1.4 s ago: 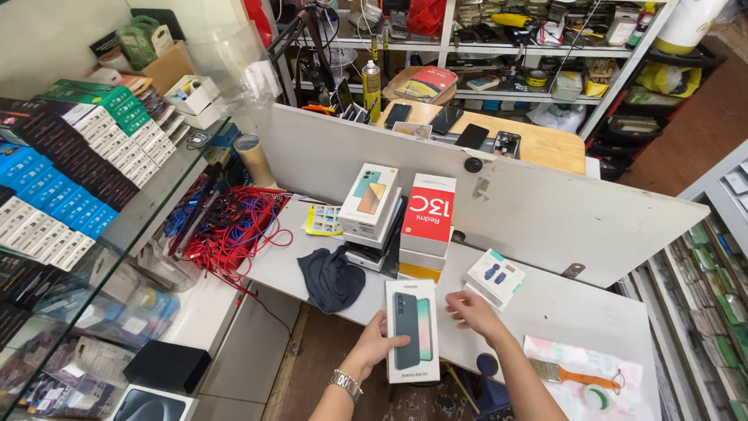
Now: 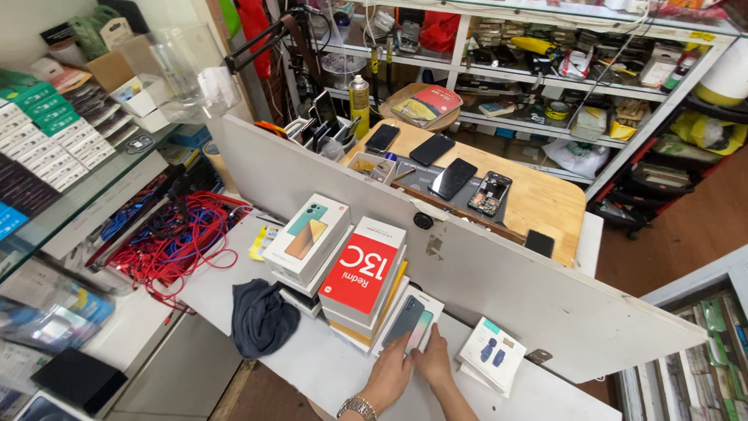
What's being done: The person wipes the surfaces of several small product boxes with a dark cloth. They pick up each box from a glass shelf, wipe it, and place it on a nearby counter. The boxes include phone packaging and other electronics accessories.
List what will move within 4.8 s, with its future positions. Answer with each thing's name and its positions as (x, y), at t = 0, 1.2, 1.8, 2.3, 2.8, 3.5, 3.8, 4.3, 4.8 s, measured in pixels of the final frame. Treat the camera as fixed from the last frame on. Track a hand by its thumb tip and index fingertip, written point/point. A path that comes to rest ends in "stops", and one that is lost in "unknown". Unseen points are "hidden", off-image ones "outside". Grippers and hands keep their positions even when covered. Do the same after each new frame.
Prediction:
dark grey cloth: (262, 317) (237, 307) (80, 364) (101, 364) (90, 361) (26, 343) (62, 326) (109, 330) (118, 340)
plain black box: (79, 380) (79, 380) (79, 380) (95, 362) (78, 360) (49, 398) outside (35, 406) (105, 352)
left hand: (410, 356)/(407, 332) (141, 378)/(148, 371) (73, 397)/(87, 394) (84, 384)/(99, 392) (68, 373)/(84, 372) (29, 383)/(46, 365) outside outside/(20, 368) (77, 351)/(123, 325)
right hand: (412, 348)/(438, 321) (230, 327)/(248, 312) (88, 368)/(90, 338) (97, 383)/(111, 344) (82, 386)/(86, 338) outside/(20, 320) (3, 329)/(37, 314) (62, 333)/(66, 340) (54, 383)/(98, 331)

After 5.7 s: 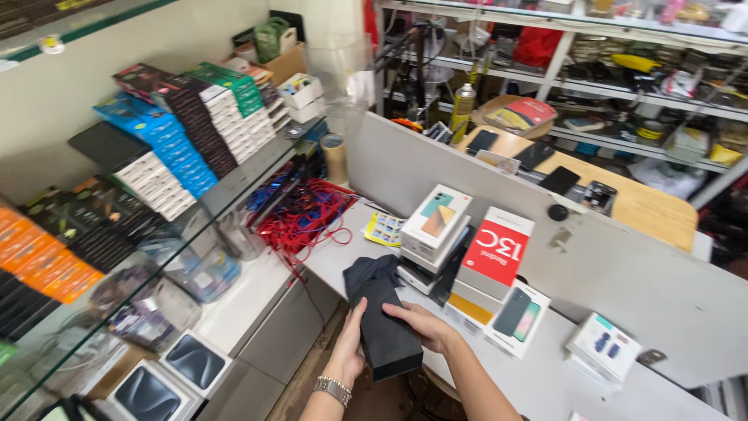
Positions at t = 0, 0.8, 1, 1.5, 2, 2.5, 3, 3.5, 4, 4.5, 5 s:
white Samsung Galaxy phone box: (515, 316) (515, 316) (515, 316) (515, 316) (515, 316) (528, 318) (599, 299) (543, 333) (539, 314) (543, 315) hidden
plain black box: (388, 331) (539, 367) (524, 367) (518, 366) (528, 364) (506, 365) (519, 348) (511, 339) (511, 339) (511, 339) hidden
left hand: (362, 300)/(370, 301) (524, 371)/(505, 359) (509, 378)/(492, 357) (500, 377)/(486, 356) (511, 370)/(496, 358) (485, 381)/(475, 363) (509, 352)/(486, 341) (474, 342)/(485, 350) (500, 338)/(503, 343) (410, 314)/(418, 314) (236, 352)/(248, 346)
right hand: (387, 305)/(384, 311) (555, 354)/(539, 355) (553, 336)/(533, 345) (530, 339)/(535, 338) (539, 344)/(530, 351) (522, 330)/(542, 333) (593, 328)/(609, 305) (536, 352)/(558, 346) (545, 323)/(563, 313) (433, 309)/(429, 314) (265, 322)/(263, 322)

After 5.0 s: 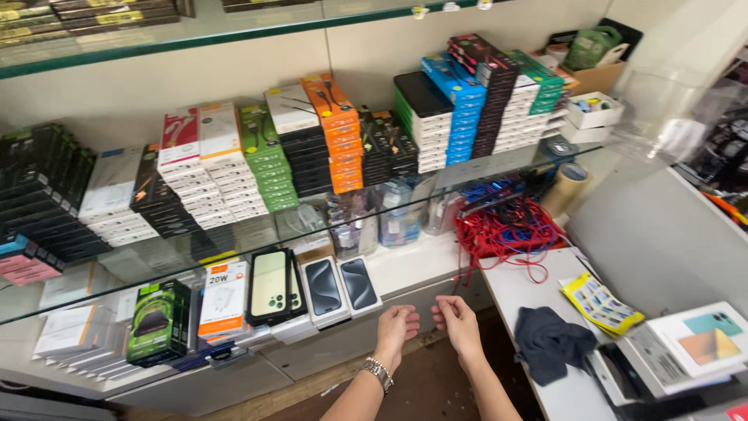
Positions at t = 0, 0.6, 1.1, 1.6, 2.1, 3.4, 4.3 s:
dark grey cloth: (552, 343) (552, 343) (552, 343) (552, 343) (544, 314) (537, 291) (607, 295)
white iPhone box with dark phone picture: (359, 284) (359, 284) (368, 289) (454, 297) (486, 296) (524, 319) (550, 296)
left hand: (405, 308)/(414, 309) (340, 295)/(340, 291) (345, 300)/(351, 298) (418, 268)/(432, 278) (463, 292)/(464, 285) (512, 336)/(511, 307) (519, 280)/(527, 280)
right hand: (443, 302)/(438, 300) (380, 291)/(383, 294) (390, 301)/(385, 299) (495, 287)/(480, 289) (550, 307)/(558, 299) (540, 286)/(535, 284) (580, 283)/(589, 279)

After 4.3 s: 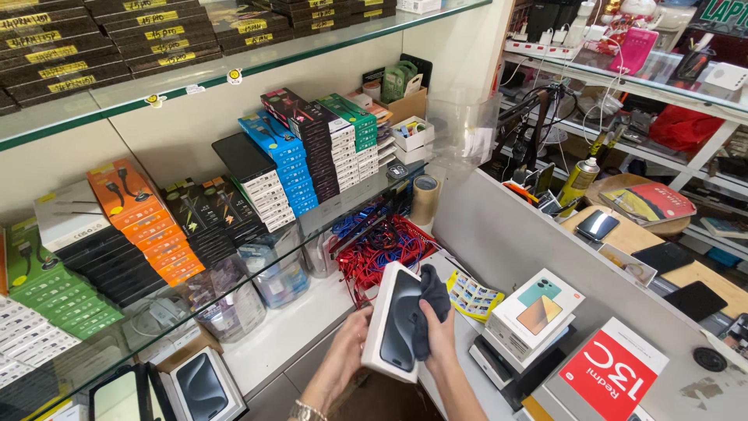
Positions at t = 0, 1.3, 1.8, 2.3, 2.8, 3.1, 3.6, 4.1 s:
dark grey cloth: (430, 309) (361, 306) (403, 300) (420, 309) (436, 330) (433, 337) stops
white iPhone box with dark phone picture: (397, 320) (350, 315) (364, 315) (375, 320) (352, 307) (377, 312) (456, 383) outside
left hand: (362, 318)/(376, 311) (332, 292)/(346, 293) (363, 285)/(346, 285) (372, 290)/(349, 278) (341, 281)/(324, 286) (365, 284)/(352, 278) (436, 364)/(434, 347) outside
right hand: (420, 297)/(430, 289) (351, 315)/(358, 288) (399, 288)/(377, 295) (413, 294)/(388, 297) (417, 313)/(444, 297) (405, 287)/(396, 290) (489, 372)/(492, 361) outside

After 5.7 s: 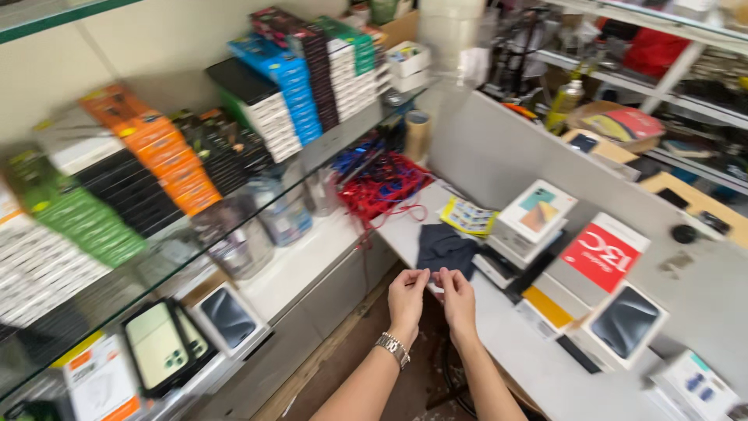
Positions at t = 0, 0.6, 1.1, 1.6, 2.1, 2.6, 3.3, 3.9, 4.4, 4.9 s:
dark grey cloth: (445, 251) (445, 251) (445, 251) (445, 251) (448, 251) (403, 246) (376, 223) (358, 258) (379, 216) (385, 212)
white iPhone box with dark phone picture: (228, 317) (228, 317) (220, 322) (250, 301) (350, 263) (377, 247) (359, 244) (272, 250) (331, 262) (343, 259)
left hand: (426, 271)/(427, 275) (240, 320)/(239, 318) (230, 337)/(218, 344) (236, 322)/(223, 336) (337, 255)/(342, 259) (356, 227)/(371, 233) (370, 254)/(358, 230) (245, 243)/(252, 244) (306, 258)/(314, 257) (318, 251)/(330, 249)
right hand: (443, 269)/(436, 279) (274, 290)/(272, 296) (249, 329)/(259, 324) (276, 309)/(278, 305) (407, 250)/(427, 231) (401, 234)/(413, 216) (370, 213)/(379, 202) (353, 247)/(350, 240) (362, 215)/(367, 199) (376, 202)/(388, 193)

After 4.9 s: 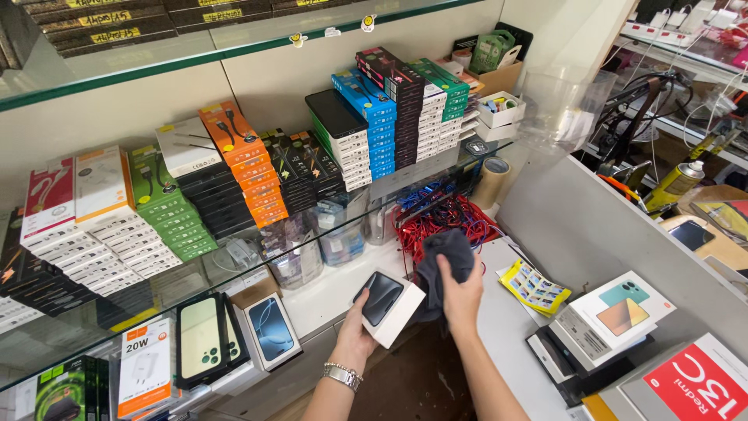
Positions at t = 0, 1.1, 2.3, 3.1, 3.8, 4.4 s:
dark grey cloth: (443, 269) (412, 297) (413, 275) (386, 283) (412, 304) (391, 302)
white iPhone box with dark phone picture: (388, 305) (374, 337) (386, 336) (359, 328) (341, 286) (334, 291)
left hand: (365, 291)/(377, 291) (392, 315)/(382, 284) (395, 299)/(370, 271) (339, 280)/(341, 270) (304, 270)/(341, 267) (308, 271)/(335, 271)
right hand: (439, 261)/(453, 254) (415, 298)/(418, 274) (427, 279)/(407, 274) (381, 277)/(383, 264) (415, 287)/(406, 281) (396, 297)/(394, 286)

